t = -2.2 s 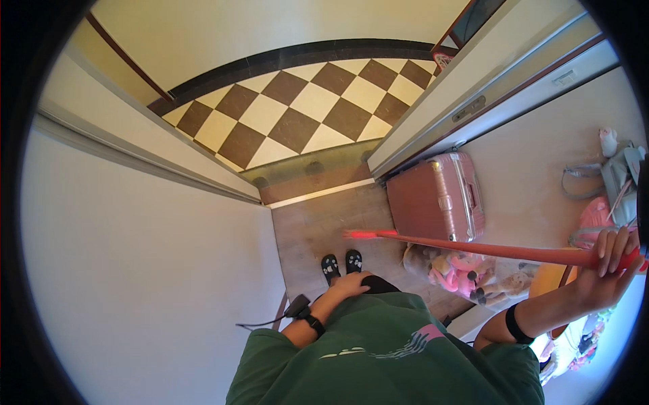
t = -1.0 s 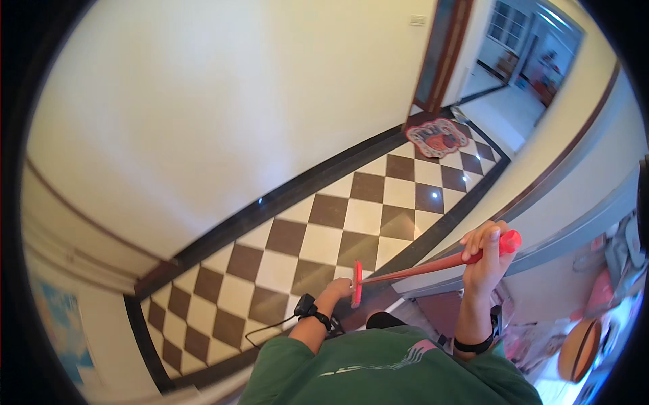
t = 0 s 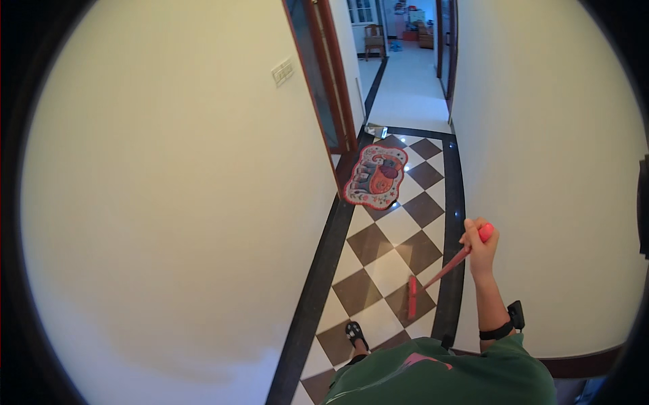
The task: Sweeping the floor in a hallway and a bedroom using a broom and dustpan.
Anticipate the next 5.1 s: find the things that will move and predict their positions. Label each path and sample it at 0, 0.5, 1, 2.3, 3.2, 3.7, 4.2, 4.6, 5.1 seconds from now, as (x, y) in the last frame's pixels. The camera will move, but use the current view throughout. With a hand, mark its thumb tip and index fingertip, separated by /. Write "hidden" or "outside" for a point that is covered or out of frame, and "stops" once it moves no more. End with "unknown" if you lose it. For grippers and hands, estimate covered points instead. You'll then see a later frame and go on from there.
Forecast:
red broom: (444, 270) (446, 202) (435, 124) (426, 70) (426, 93) (421, 103) (399, 108) (376, 130) (344, 151)
long-handled metal dustpan: (376, 131) (376, 131) (376, 131) (376, 131) (379, 125) (390, 123) (413, 147) (417, 192) (396, 242)
left hand: (322, 383)/(320, 385) (324, 233)/(323, 232) (321, 245)/(318, 249) (370, 101)/(367, 102) (360, 101)/(361, 103) (376, 98)/(374, 97) (400, 107)/(399, 103) (415, 131)/(417, 127) (416, 179)/(419, 175)
right hand: (468, 219)/(471, 239) (485, 171)/(485, 186) (463, 104)/(463, 112) (444, 60)/(444, 62) (431, 88)/(433, 92) (427, 104)/(424, 103) (394, 110)/(392, 108) (365, 128)/(366, 126) (334, 144)/(337, 144)

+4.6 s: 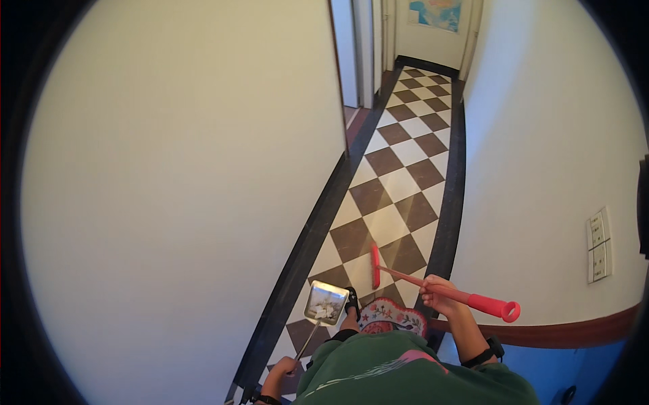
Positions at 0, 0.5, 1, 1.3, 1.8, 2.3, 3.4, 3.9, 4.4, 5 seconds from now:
red broom: (412, 279) (464, 214) (471, 154) (460, 115) (425, 65) (390, 54) (319, 74) (322, 82) (329, 84) (334, 78)
long-handled metal dustpan: (326, 303) (371, 241) (397, 190) (399, 153) (380, 133) (360, 128) (350, 127) (348, 126) stops
left hand: (302, 363)/(296, 370) (342, 268)/(334, 272) (378, 186)/(372, 189) (384, 150)/(379, 153) (386, 122)/(384, 122) (375, 114)/(376, 116) (377, 99)/(381, 101) (377, 98)/(380, 98) (376, 105)/(380, 107) (371, 105)/(376, 108)
right hand: (432, 280)/(429, 287) (479, 221)/(475, 221) (487, 144)/(483, 145) (479, 106)/(473, 105) (440, 62)/(440, 63) (393, 52)/(390, 55) (323, 73)/(322, 74) (331, 78)/(330, 79) (342, 74)/(336, 79) (356, 65)/(350, 69)

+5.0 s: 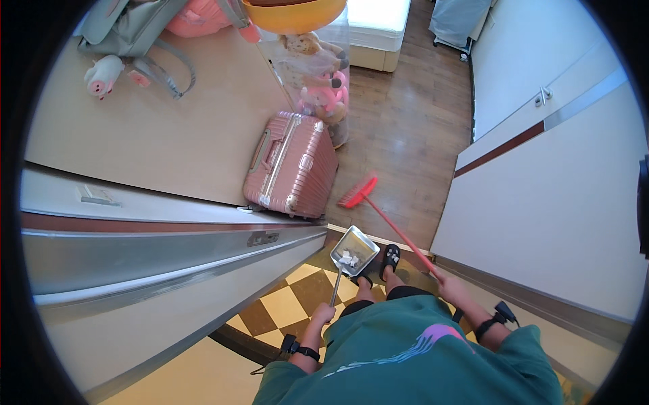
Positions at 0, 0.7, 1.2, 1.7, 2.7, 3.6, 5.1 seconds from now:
red broom: (404, 237) (420, 241) (427, 239) (447, 220) (428, 229) (412, 269) (385, 334)
long-handled metal dustpan: (354, 251) (352, 251) (363, 238) (367, 231) (364, 232) (360, 236) (332, 296)
left hand: (333, 310)/(332, 315) (334, 308)/(332, 315) (344, 283)/(340, 289) (350, 265)/(348, 271) (350, 262)/(350, 267) (355, 275)/(355, 278) (321, 356)/(321, 358)
right hand: (441, 284)/(434, 268) (456, 285)/(450, 271) (449, 283)/(447, 271) (460, 267)/(461, 256) (442, 271)/(440, 263) (446, 311)/(439, 305) (446, 373)/(441, 373)

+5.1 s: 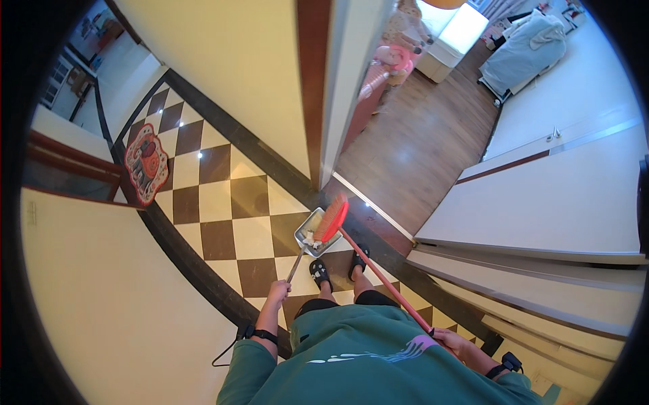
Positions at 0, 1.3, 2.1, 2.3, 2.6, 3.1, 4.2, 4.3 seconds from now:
red broom: (375, 271) (343, 285) (350, 276) (353, 278) (354, 278) (351, 282) (346, 285) (346, 285)
long-handled metal dustpan: (315, 234) (287, 243) stops
left hand: (290, 284)/(289, 287) (263, 274)/(265, 279) (347, 266)/(352, 271) (354, 271)/(355, 272) (356, 276)/(358, 277) (291, 263)/(294, 268) (301, 246)/(302, 249) (302, 246)/(302, 249)
right hand: (430, 331)/(423, 332) (413, 343)/(411, 343) (425, 340)/(422, 334) (413, 331)/(411, 327) (378, 303)/(380, 304) (387, 310)/(389, 312) (381, 309)/(385, 311) (381, 309)/(385, 311)

